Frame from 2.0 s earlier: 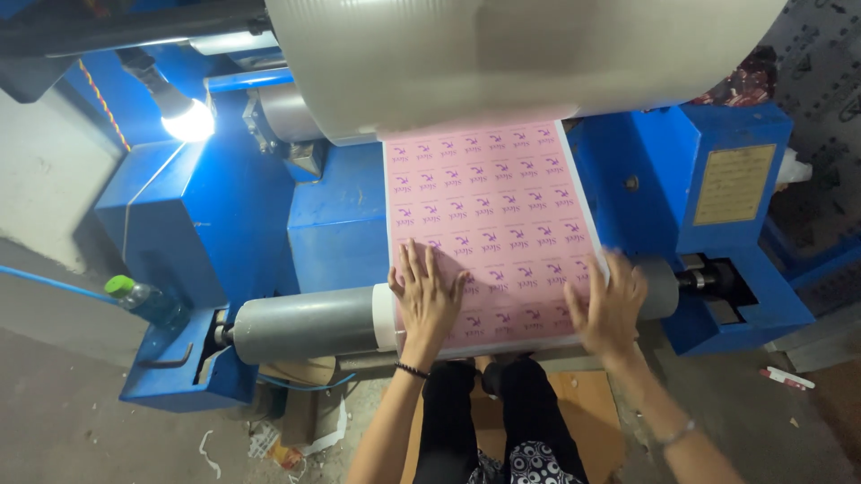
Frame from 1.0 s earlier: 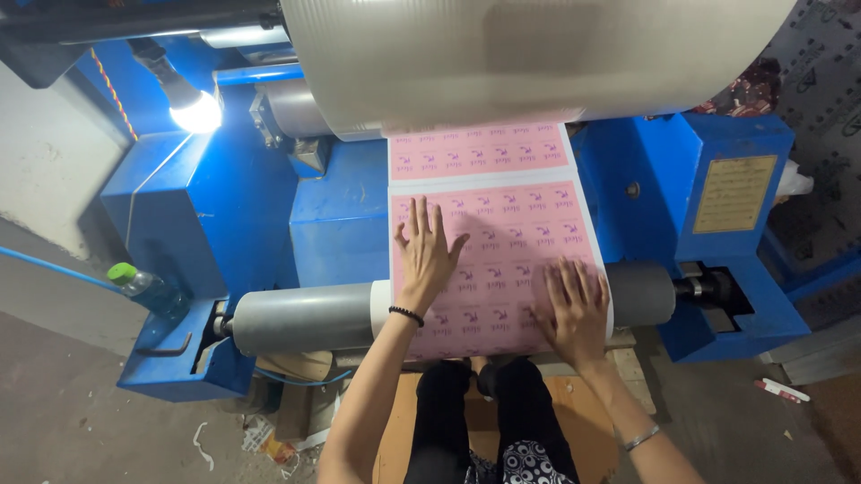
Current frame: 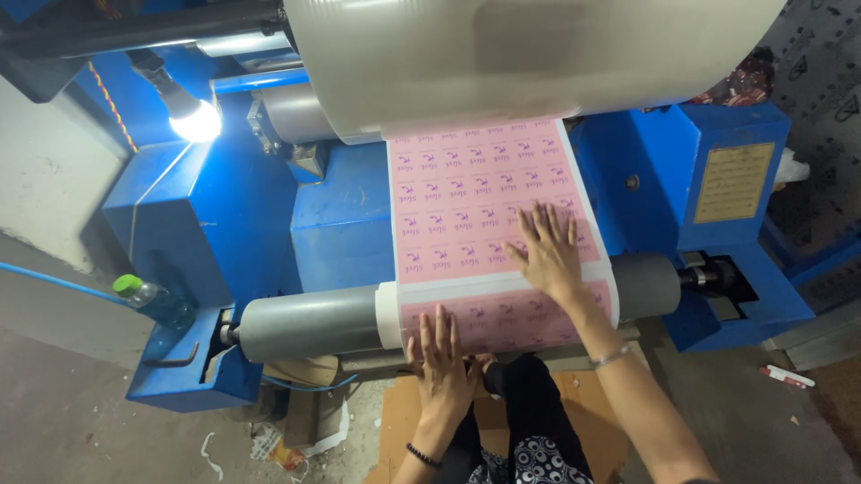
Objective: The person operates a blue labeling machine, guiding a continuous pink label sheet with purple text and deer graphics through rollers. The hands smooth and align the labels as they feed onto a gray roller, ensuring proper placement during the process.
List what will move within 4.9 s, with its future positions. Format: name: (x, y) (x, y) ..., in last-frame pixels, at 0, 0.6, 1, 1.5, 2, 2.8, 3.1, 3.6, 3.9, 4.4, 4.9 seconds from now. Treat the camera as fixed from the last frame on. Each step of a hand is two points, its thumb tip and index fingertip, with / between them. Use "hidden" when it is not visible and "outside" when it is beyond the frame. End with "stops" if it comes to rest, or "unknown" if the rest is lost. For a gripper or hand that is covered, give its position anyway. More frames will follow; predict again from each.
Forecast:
pink printed label sheet: (495, 237) (491, 236) (494, 235) (499, 236) (493, 238) (492, 235) (498, 230) (509, 242) (513, 255) (499, 256) (499, 234)
left hand: (487, 354)/(449, 318) (472, 242)/(438, 212) (477, 285)/(441, 254) (487, 354)/(453, 318) (474, 249)/(450, 218) (483, 337)/(459, 303) (488, 356)/(456, 323) (512, 234)/(480, 203) (518, 272)/(482, 239) (508, 341)/(474, 309) (490, 294)/(459, 269)
right hand: (502, 242)/(520, 203) (516, 314)/(537, 278) (543, 321)/(553, 299) (506, 245)/(527, 210) (516, 310)/(538, 275) (516, 241)/(540, 202) (512, 260)/(529, 224) (533, 337)/(552, 299) (549, 373)/(556, 348) (532, 267)/(555, 224) (528, 295)/(538, 257)

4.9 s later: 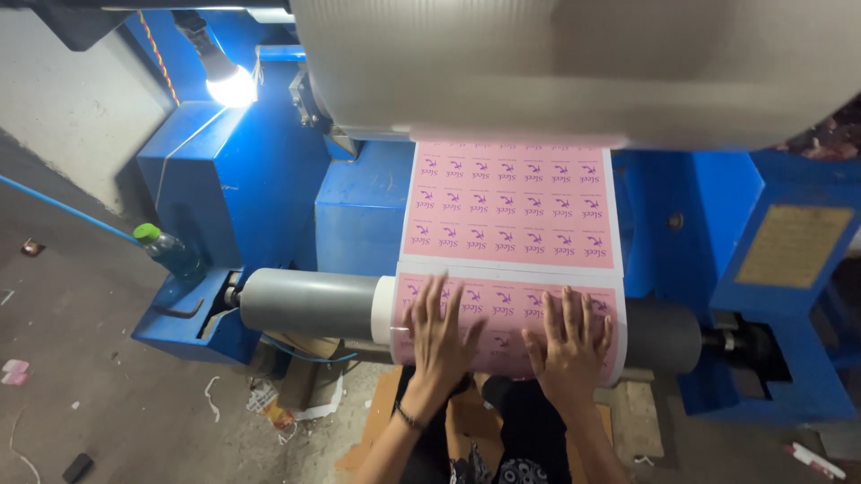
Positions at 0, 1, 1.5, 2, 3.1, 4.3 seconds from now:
pink printed label sheet: (511, 258) (499, 253) (493, 251) (499, 250) (490, 253) (503, 261)
left hand: (485, 319)/(459, 285) (462, 366)/(439, 322) (459, 325)/(437, 286) (468, 303)/(447, 262) (477, 293)/(448, 247) (447, 414)/(440, 369)
right hand: (526, 331)/(548, 293) (504, 258)/(543, 224) (490, 332)/(517, 300) (490, 395)/(513, 366) (482, 329)/(510, 297) (490, 288)/(512, 257)

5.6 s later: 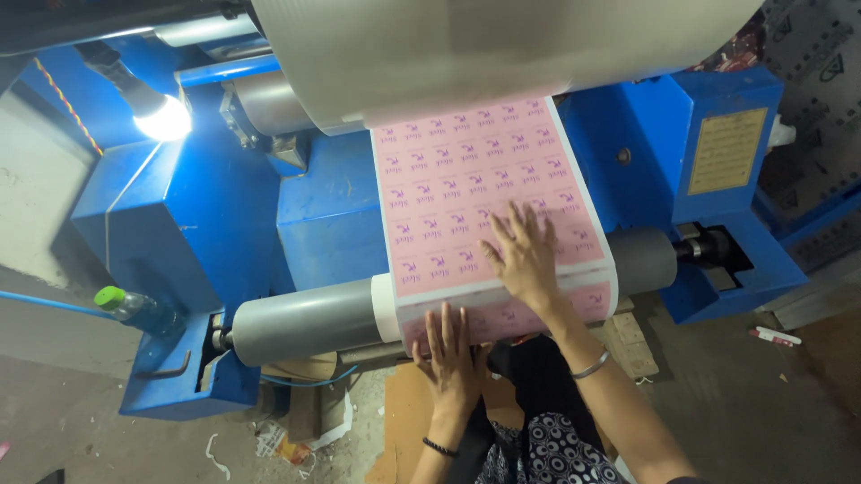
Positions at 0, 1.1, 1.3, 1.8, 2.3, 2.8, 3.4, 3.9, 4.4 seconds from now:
left hand: (486, 344)/(459, 311) (478, 313)/(448, 278) (482, 335)/(453, 304) (459, 289)/(402, 264) (471, 249)/(415, 228) (489, 317)/(428, 289) (453, 233)/(395, 217) (465, 285)/(407, 264) (477, 313)/(413, 287)
right hand: (479, 246)/(493, 210) (540, 284)/(564, 251) (534, 209)/(578, 179) (510, 277)/(544, 240) (550, 325)/(566, 300) (491, 224)/(536, 184) (517, 296)/(553, 260) (548, 235)/(591, 203) (528, 258)/(571, 223)

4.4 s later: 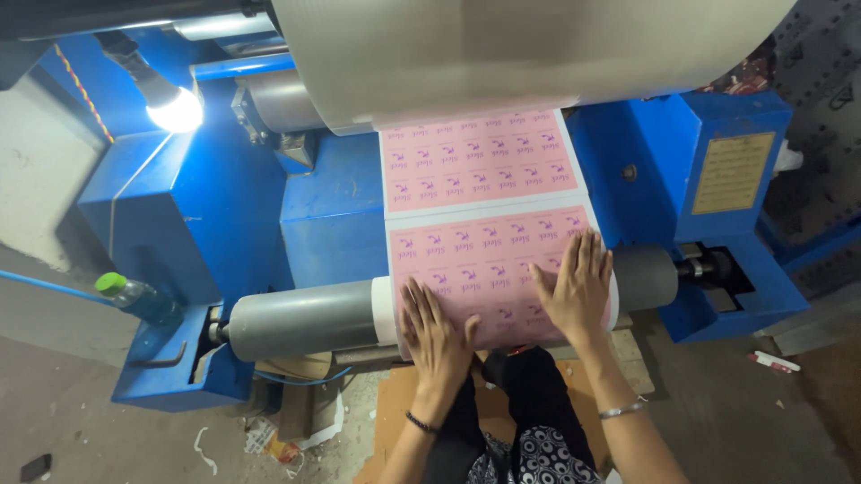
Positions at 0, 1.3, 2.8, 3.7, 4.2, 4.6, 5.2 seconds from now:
left hand: (480, 317)/(419, 287) (485, 347)/(431, 310) (480, 338)/(432, 300) (491, 299)/(439, 263) (481, 352)/(436, 313) (446, 272)/(390, 247) (472, 250)/(413, 224)
right hand: (534, 267)/(579, 234) (521, 249)/(548, 212) (497, 250)/(520, 210) (522, 276)/(548, 238) (502, 299)/(520, 257) (539, 241)/(589, 209) (496, 239)/(545, 198)

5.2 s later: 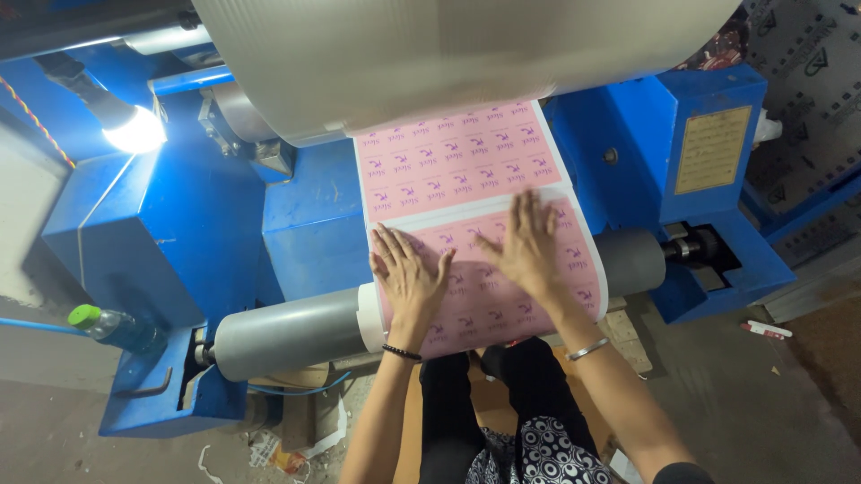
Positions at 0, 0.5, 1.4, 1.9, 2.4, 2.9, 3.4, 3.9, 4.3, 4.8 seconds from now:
left hand: (451, 251)/(388, 229) (443, 240)/(382, 219) (441, 243)/(384, 218) (481, 355)/(482, 303) (468, 285)/(427, 235) (439, 245)/(391, 214) (499, 311)/(470, 254) (491, 322)/(469, 261) (438, 247)/(384, 216) (486, 345)/(463, 284)
right hand: (474, 237)/(520, 192) (495, 228)/(539, 186) (491, 238)/(527, 189) (521, 231)/(558, 185) (476, 314)/(474, 263) (468, 319)/(457, 267) (487, 252)/(518, 190) (507, 243)/(535, 186) (451, 345)/(446, 280) (487, 260)/(514, 197)

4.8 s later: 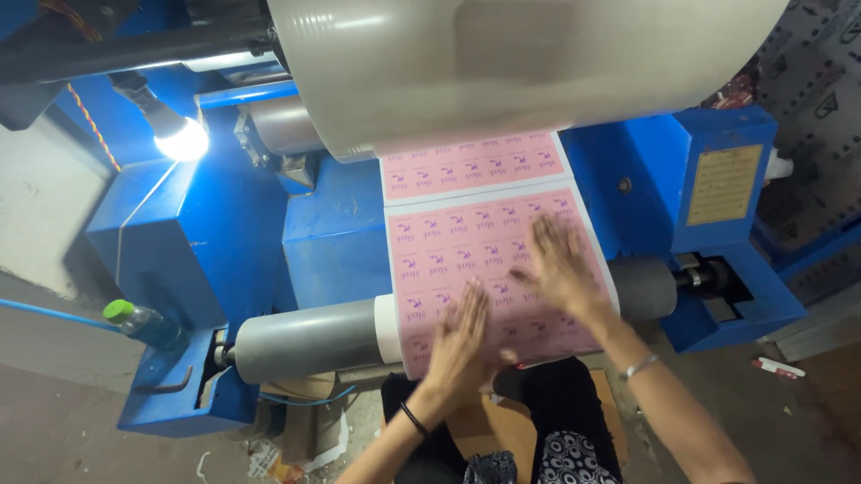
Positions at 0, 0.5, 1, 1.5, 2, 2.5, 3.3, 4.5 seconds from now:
left hand: (496, 358)/(477, 296) (484, 323)/(436, 273) (466, 272)/(414, 239) (469, 291)/(422, 254) (523, 359)/(483, 301) (493, 299)/(449, 264) (486, 359)/(467, 306) (446, 299)/(395, 278)
right hand: (501, 273)/(531, 214) (535, 256)/(561, 205) (476, 364)/(477, 295) (475, 338)/(484, 272) (513, 268)/(540, 214) (535, 279)/(548, 221) (546, 240)/(576, 193) (487, 330)/(502, 280)

